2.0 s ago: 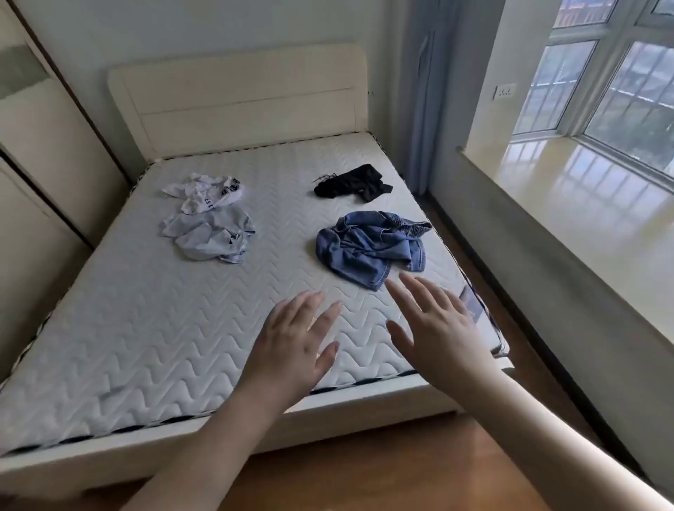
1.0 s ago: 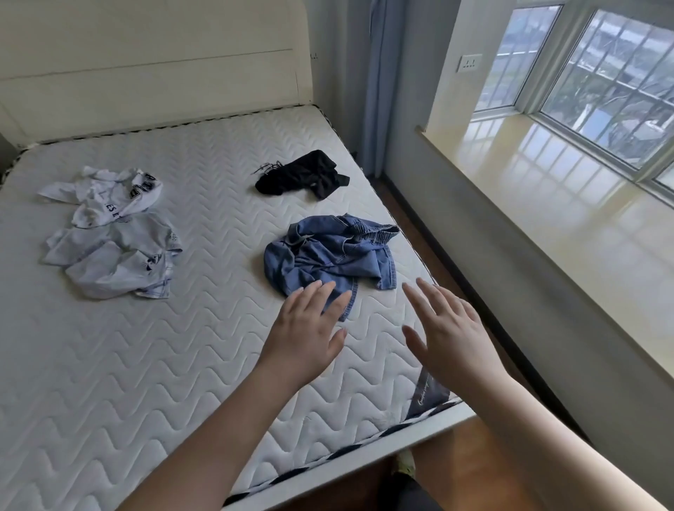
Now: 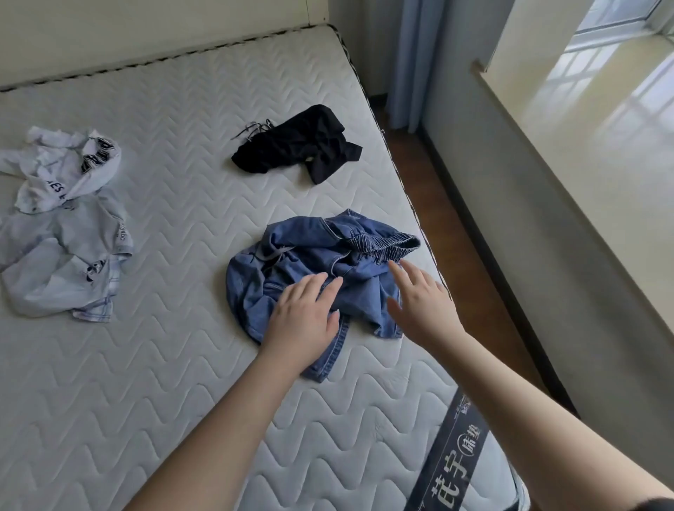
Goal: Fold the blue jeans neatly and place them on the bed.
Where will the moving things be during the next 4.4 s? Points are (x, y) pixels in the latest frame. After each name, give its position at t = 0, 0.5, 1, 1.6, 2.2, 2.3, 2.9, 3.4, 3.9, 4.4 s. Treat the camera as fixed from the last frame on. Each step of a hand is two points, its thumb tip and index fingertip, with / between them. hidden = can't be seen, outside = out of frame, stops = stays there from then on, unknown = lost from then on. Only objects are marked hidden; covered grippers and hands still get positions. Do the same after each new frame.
blue jeans: (319, 272) (319, 272) (320, 279) (310, 285) (342, 334) (337, 339) (275, 432) outside outside hidden
left hand: (334, 311)/(335, 278) (337, 281)/(337, 255) (322, 287)/(323, 266) (345, 292)/(345, 269) (290, 312)/(286, 330) (267, 324)/(265, 342) outside/(3, 451) outside unknown
right hand: (389, 294)/(393, 258) (369, 265)/(363, 240) (362, 257)/(360, 241) (383, 307)/(363, 268) (368, 393)/(396, 322) (379, 406)/(393, 343) (379, 472)/(389, 425) outside unknown

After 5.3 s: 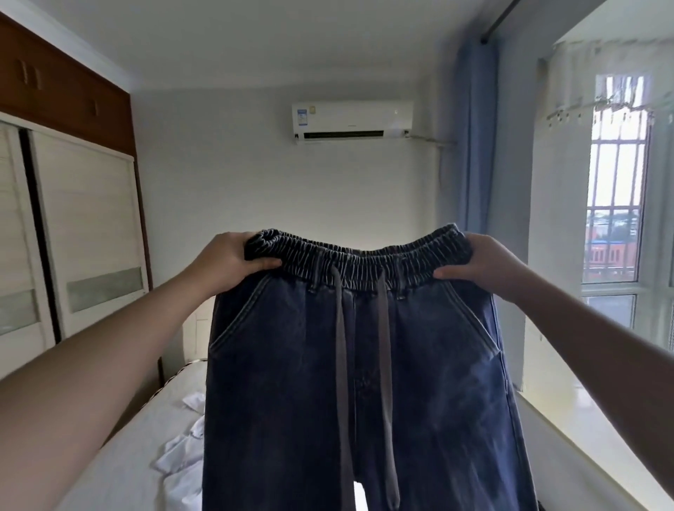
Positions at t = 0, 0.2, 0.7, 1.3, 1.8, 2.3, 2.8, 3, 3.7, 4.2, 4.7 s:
blue jeans: (363, 379) (361, 382) (373, 393) (361, 405) (371, 411) (384, 436) (361, 431) (353, 430) (347, 456) (358, 489) (408, 504)
left hand: (282, 262)/(276, 254) (282, 264)/(276, 262) (287, 257)/(291, 257) (279, 286)/(281, 285) (275, 285)/(285, 289) (337, 301)/(344, 322) (340, 305)/(343, 329) (334, 304)/(340, 326) (320, 348)/(328, 339) (353, 405)/(358, 320) (387, 397)/(382, 379)
right hand: (431, 278)/(432, 256) (433, 267)/(436, 259) (455, 239)/(427, 278) (448, 321)/(444, 309) (449, 269)/(433, 284) (379, 300)/(382, 319) (389, 324)/(358, 308) (369, 335)/(348, 315) (378, 349)/(374, 358) (365, 366)/(369, 353) (440, 411)/(427, 421)

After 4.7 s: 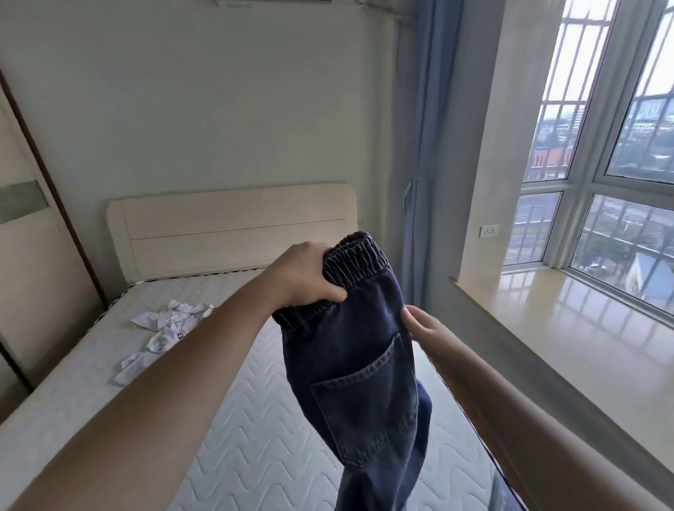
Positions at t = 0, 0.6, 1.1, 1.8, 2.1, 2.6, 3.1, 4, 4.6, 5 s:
blue jeans: (363, 390) (370, 374) (428, 320) (433, 453) (405, 502) outside outside outside stops
left hand: (342, 297)/(336, 280) (356, 272)/(348, 256) (335, 290)/(320, 272) (345, 470)/(335, 462) outside outside outside outside outside outside
right hand: (396, 305)/(382, 315) (419, 346)/(403, 354) (488, 260)/(481, 264) (460, 379)/(463, 378) (413, 428)/(411, 425) (325, 476)/(324, 474) (221, 499)/(215, 496) outside outside outside

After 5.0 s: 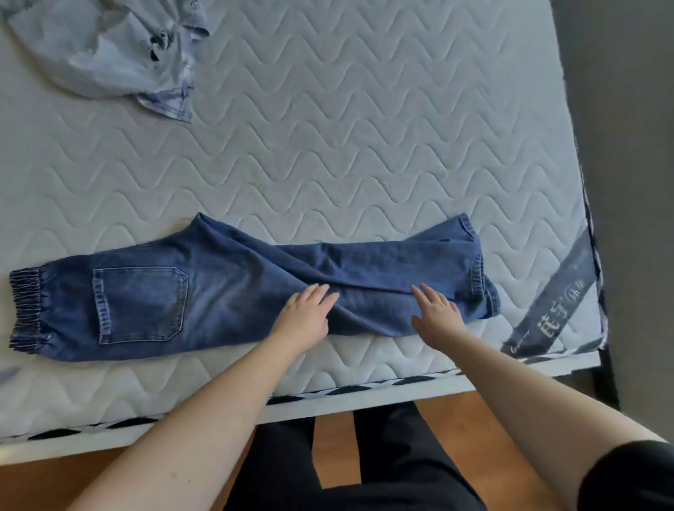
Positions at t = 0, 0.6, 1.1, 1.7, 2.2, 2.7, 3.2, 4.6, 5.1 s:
blue jeans: (258, 293) (268, 288) (270, 289) (306, 297) (320, 290) (353, 289) (390, 287) (298, 283) (377, 278)
left hand: (324, 314)/(335, 285) (406, 328)/(412, 290) (401, 293)/(416, 264) (403, 255)/(429, 258) (428, 250)/(429, 241) (501, 233)/(513, 231) (503, 216)/(493, 209) (387, 255)/(395, 244) (449, 226)/(446, 199)
right hand: (414, 313)/(415, 284) (476, 306)/(480, 298) (454, 353)/(451, 354) (447, 302)/(478, 258) (488, 249)/(484, 252) (479, 275)/(479, 271) (509, 278)/(506, 280) (457, 294)/(460, 287) (485, 286)/(488, 292)

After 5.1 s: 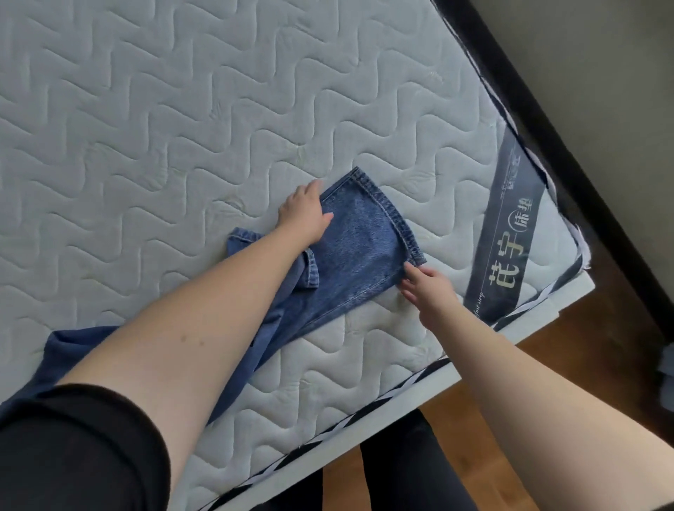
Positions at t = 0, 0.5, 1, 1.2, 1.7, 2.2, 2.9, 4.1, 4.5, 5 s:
blue jeans: (279, 311) (295, 309) (286, 312) (254, 333) (218, 352) (286, 318) (299, 292) (243, 334) (243, 337) (256, 330)
left hand: (330, 213)/(315, 182) (350, 193)/(350, 189) (337, 191)/(336, 184) (274, 198)/(260, 186) (264, 231)/(263, 226) (360, 189)/(353, 190) (373, 185)/(363, 184) (230, 315)/(221, 296) (200, 325)/(184, 314) (143, 332)/(125, 327)
right hand: (403, 265)/(406, 272) (445, 259)/(450, 267) (447, 253)/(458, 257) (404, 261)/(408, 260) (324, 268)/(329, 271) (443, 243)/(450, 263) (436, 249)/(452, 249) (343, 322)/(357, 334) (319, 314)/(330, 347) (231, 309)/(226, 290)

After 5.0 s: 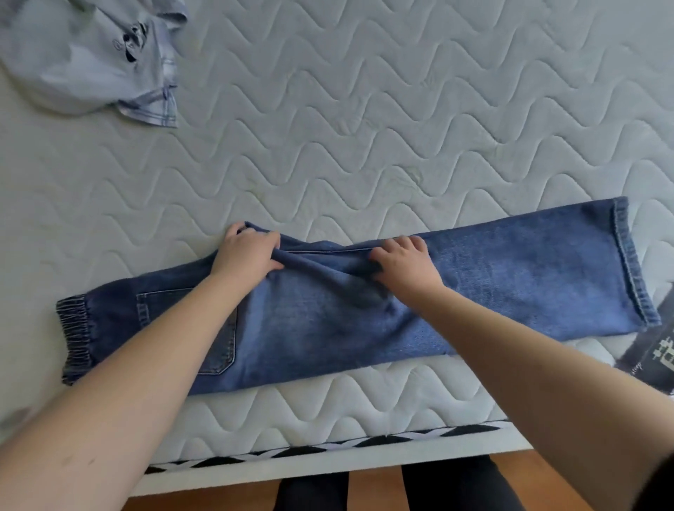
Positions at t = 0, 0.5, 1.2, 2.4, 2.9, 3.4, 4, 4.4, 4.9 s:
blue jeans: (353, 303) (351, 305) (350, 305) (355, 297) (355, 297) (355, 297) (439, 300) (475, 305) (457, 293)
left hand: (282, 262)/(272, 251) (271, 275)/(271, 227) (250, 239)/(236, 234) (355, 310)/(353, 270) (442, 281)/(452, 247) (535, 244)/(552, 208) (633, 226)/(620, 217) (642, 230)/(638, 212) (502, 248)/(516, 231)
right hand: (372, 275)/(371, 254) (370, 263)/(378, 248) (358, 237)/(368, 246) (416, 275)/(427, 243) (509, 292)/(527, 264) (627, 300)/(653, 284) (643, 317)/(665, 324) (658, 319)/outside (502, 313)/(512, 281)

